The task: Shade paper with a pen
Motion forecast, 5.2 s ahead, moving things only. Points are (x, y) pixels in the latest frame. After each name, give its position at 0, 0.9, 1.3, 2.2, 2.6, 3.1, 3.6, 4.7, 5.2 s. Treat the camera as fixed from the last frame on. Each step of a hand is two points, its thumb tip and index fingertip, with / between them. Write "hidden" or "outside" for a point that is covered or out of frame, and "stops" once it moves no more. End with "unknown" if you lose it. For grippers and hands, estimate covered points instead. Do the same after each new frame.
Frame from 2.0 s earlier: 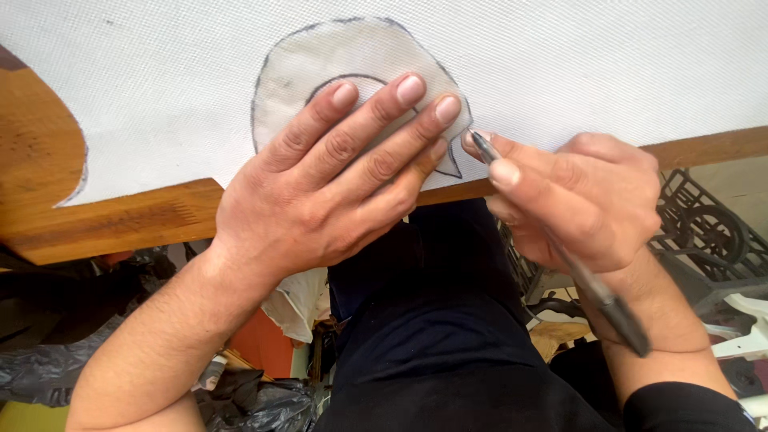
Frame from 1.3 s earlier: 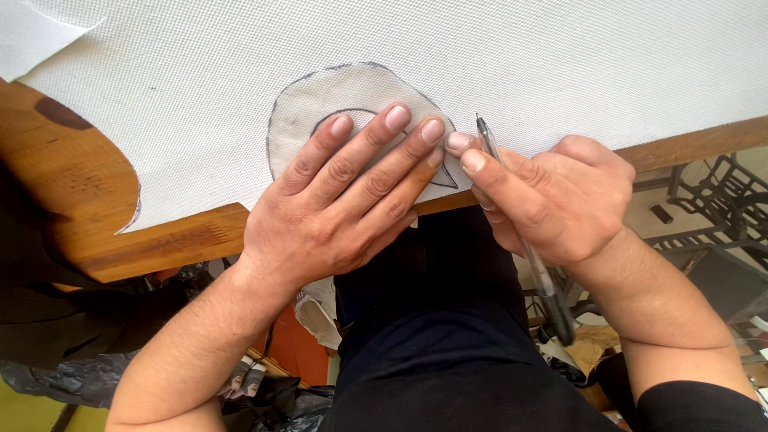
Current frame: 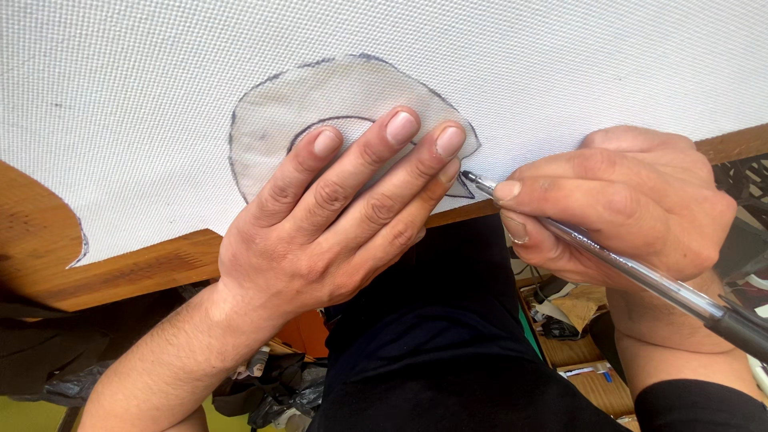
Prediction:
clear ballpoint pen with black cap: (624, 265) (632, 262) (557, 251) (555, 250) (572, 254) (630, 274) (617, 272) (606, 275) (603, 274)
left hand: (432, 184)/(460, 142) (431, 194)/(463, 146) (426, 196)/(460, 147) (422, 219)/(462, 150) (421, 222)/(461, 153) (432, 193)/(463, 148) (423, 193)/(461, 149) (426, 191)/(463, 148) (427, 186)/(461, 149)
right hand: (503, 198)/(499, 190) (524, 191)/(525, 180) (516, 194)/(506, 190) (523, 204)/(509, 176) (548, 200)/(514, 173) (531, 209)/(549, 194) (526, 202)/(539, 189) (524, 203)/(534, 190) (524, 203)/(541, 189)

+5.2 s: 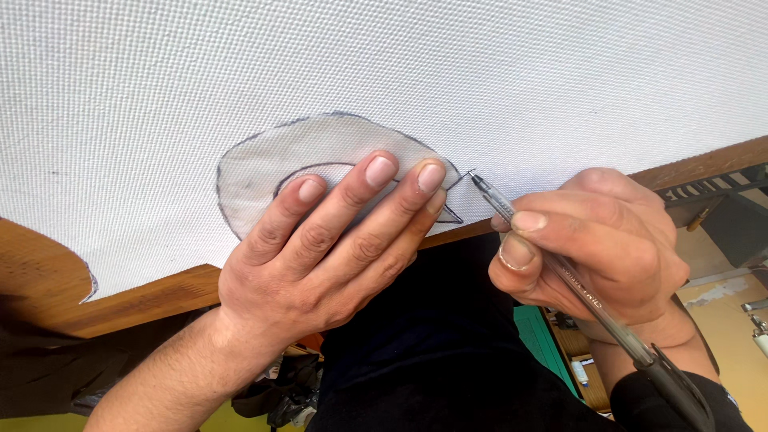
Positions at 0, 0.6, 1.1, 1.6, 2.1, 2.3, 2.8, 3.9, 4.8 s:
clear ballpoint pen with black cap: (589, 300) (596, 294) (641, 286) (523, 276) (526, 281) (528, 277) (527, 292) (525, 291) (532, 305)
horseshoe-shaped translucent template: (326, 138) (326, 139) (325, 134) (313, 142) (305, 154) (310, 153) (300, 148) (275, 180) (272, 234)
left hand: (412, 217)/(444, 180) (406, 230)/(445, 179) (413, 250)/(451, 186) (421, 277)/(449, 215) (423, 281)/(448, 240) (425, 280)/(448, 246) (288, 317)/(217, 307) (445, 283)/(364, 281) (380, 299)/(297, 297)
right hand: (511, 227)/(526, 215) (525, 217)/(537, 208) (582, 307)/(522, 206) (491, 241)/(454, 218) (504, 236)/(459, 221) (513, 231)/(462, 218) (497, 236)/(453, 243) (499, 267)/(448, 260) (501, 283)/(453, 266)

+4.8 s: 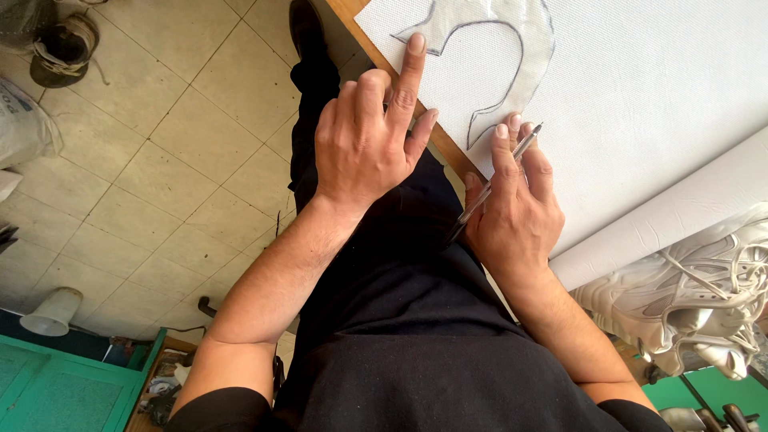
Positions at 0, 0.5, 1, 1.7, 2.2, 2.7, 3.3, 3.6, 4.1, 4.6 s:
clear ballpoint pen with black cap: (494, 182) (494, 183) (499, 184) (577, 180) (476, 98) (473, 93) (473, 94) (478, 93) (501, 88) outside
horseshoe-shaped translucent template: (518, 12) (518, 9) (521, 6) (520, 4) outside outside outside outside outside (510, 13)
left hand: (439, 109)/(416, 43) (439, 108)/(416, 41) (435, 106)/(411, 58) (435, 106)/(417, 39) (434, 102)/(412, 37) (436, 102)/(421, 40) (424, 108)/(423, 41) (424, 112)/(426, 44) (430, 103)/(424, 42) (422, 91)/(419, 40)
right hand: (477, 170)/(504, 129) (475, 173)/(506, 129) (478, 177)/(508, 128) (550, 150)/(575, 111) (484, 64)/(434, 40) (485, 65)/(431, 45) (485, 79)/(426, 48) (485, 76)/(426, 46) (476, 71)/(440, 48) outside

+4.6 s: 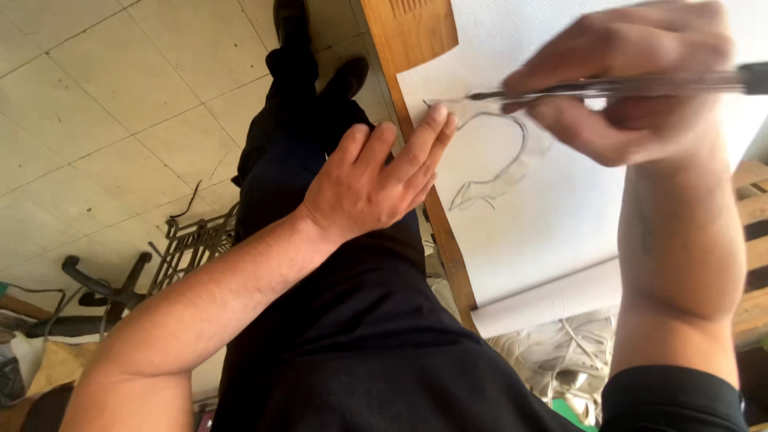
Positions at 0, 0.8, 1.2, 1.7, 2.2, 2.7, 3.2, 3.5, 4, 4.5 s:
clear ballpoint pen with black cap: (624, 86) (521, 77) (513, 81) (512, 88) (513, 93) (519, 91) (522, 92) (524, 93) (528, 97) (535, 96)
horseshoe-shaped translucent template: (536, 130) (502, 147) (495, 148) (493, 152) stops
left hand: (436, 159)/(451, 119) (425, 143)/(453, 113) (426, 138)/(453, 111) (422, 139)/(452, 112) (423, 138)/(451, 113) (420, 138)/(447, 113) (420, 135)/(448, 113) (421, 137)/(447, 112) (427, 134)/(445, 113) (428, 131)/(446, 111)
right hand: (525, 94)/(515, 80) (444, 101)/(438, 86) (432, 109)/(425, 98) (449, 116)/(442, 105) (446, 113)/(437, 105) (463, 116)/(452, 108) (463, 111)/(450, 106) (473, 108)/(458, 104) (477, 105)/(459, 102) (485, 103)/(468, 102)

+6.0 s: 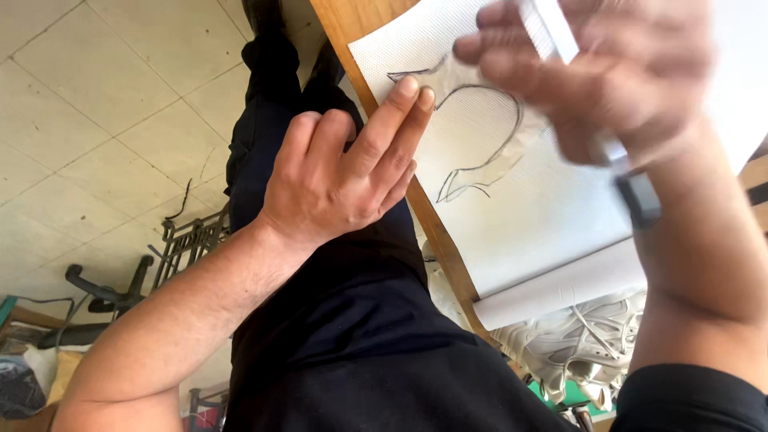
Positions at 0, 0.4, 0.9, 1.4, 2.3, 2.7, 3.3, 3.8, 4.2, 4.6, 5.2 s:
clear ballpoint pen with black cap: (588, 102) (515, 138) (520, 138) (700, 153) (562, 145) (559, 146) (558, 143) (562, 136) (561, 135) (562, 130) (646, 79)
horseshoe-shaped translucent template: (524, 108) (484, 80) (481, 76) (530, 84) (475, 60) (474, 61) (473, 61) (474, 59) (472, 59) (472, 60) (519, 112)
left hand: (407, 151)/(429, 96) (419, 162)/(431, 97) (425, 159)/(440, 92) (413, 158)/(436, 91) (412, 143)/(431, 91) (407, 146)/(433, 91) (408, 145)/(432, 92) (405, 144)/(433, 93) stops
right hand: (525, 71)/(494, 67) (487, 114)/(457, 109) (498, 112)/(463, 102) (669, 126)/(616, 69) (454, 87)/(461, 82) (456, 85)/(462, 82) (459, 85)/(466, 77) (467, 79)/(474, 74) (466, 81)/(472, 75) (469, 76)/(476, 71) (644, 77)/(641, 61)

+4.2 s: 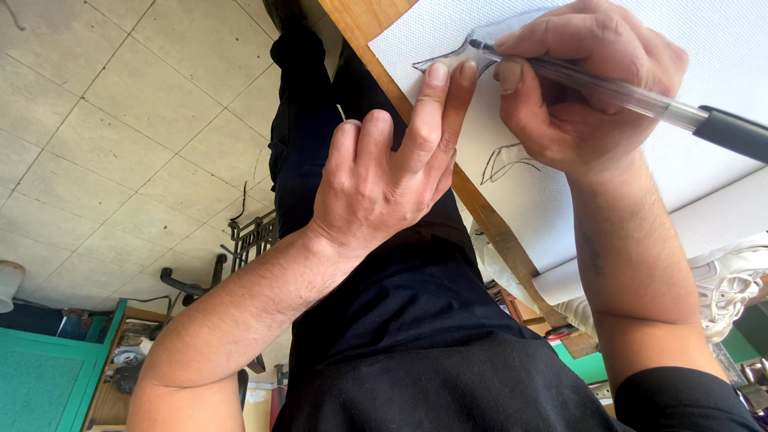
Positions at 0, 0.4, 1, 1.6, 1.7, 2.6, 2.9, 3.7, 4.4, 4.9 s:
clear ballpoint pen with black cap: (626, 95) (627, 89) (738, 5) (675, 146) (643, 132) (576, 218) (586, 230) (570, 232) (540, 247) (536, 246)
horseshoe-shaped translucent template: (510, 25) (510, 26) (571, 75) (579, 57) (585, 59) (593, 90) (604, 98) (601, 91) (599, 102) (597, 100)
left hand: (444, 131)/(468, 70) (441, 131)/(467, 69) (441, 130)/(465, 69) (455, 150)/(468, 80) (463, 157)/(471, 77) (455, 151)/(480, 90) (459, 156)/(482, 89) (453, 150)/(477, 88) stops
right hand: (505, 53)/(511, 42) (508, 47)/(515, 38) (735, 5)/outside (573, 142)/(668, 60) (552, 136)/(693, 43) (578, 183)/(551, 182) (580, 205)/(567, 180) (559, 204)/(547, 191) (537, 230)/(508, 216) (536, 232)/(506, 215)

